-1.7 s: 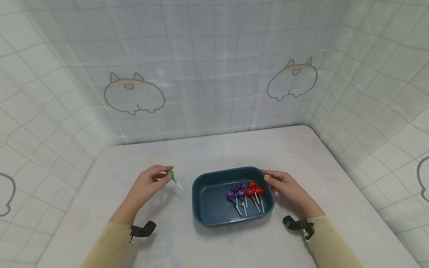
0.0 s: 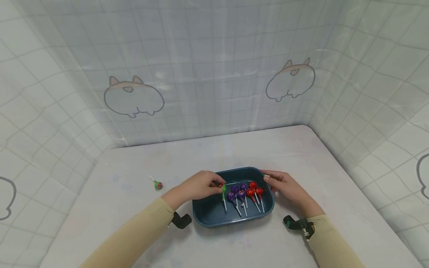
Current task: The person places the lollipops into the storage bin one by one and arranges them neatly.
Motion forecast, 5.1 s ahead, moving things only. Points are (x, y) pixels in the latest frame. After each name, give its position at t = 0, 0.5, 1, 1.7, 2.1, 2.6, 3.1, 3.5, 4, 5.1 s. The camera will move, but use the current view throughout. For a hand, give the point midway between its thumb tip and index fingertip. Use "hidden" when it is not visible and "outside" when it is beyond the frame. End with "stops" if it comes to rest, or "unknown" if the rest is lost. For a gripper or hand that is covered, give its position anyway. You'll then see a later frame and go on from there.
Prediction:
left hand: (218, 189) (220, 191) (221, 193) (221, 193) (218, 191) (196, 173) (172, 172) (159, 177) (153, 186) (152, 177)

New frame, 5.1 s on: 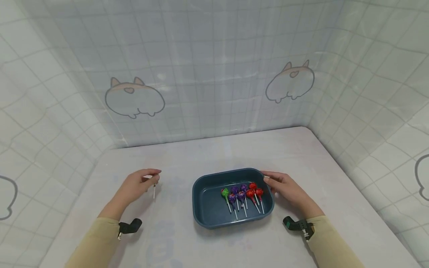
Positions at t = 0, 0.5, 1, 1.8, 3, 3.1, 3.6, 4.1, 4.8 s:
green lollipop with white stick: (155, 184) (159, 179) (171, 176) (196, 178) (220, 201) (221, 201) (224, 203) stops
left hand: (152, 177) (155, 175) (165, 174) (191, 176) (216, 201) (216, 202) (218, 204) (220, 204) (214, 188)
right hand: (257, 177) (257, 178) (257, 177) (257, 177) (258, 177) (258, 177) (258, 177) (258, 178) (265, 169)

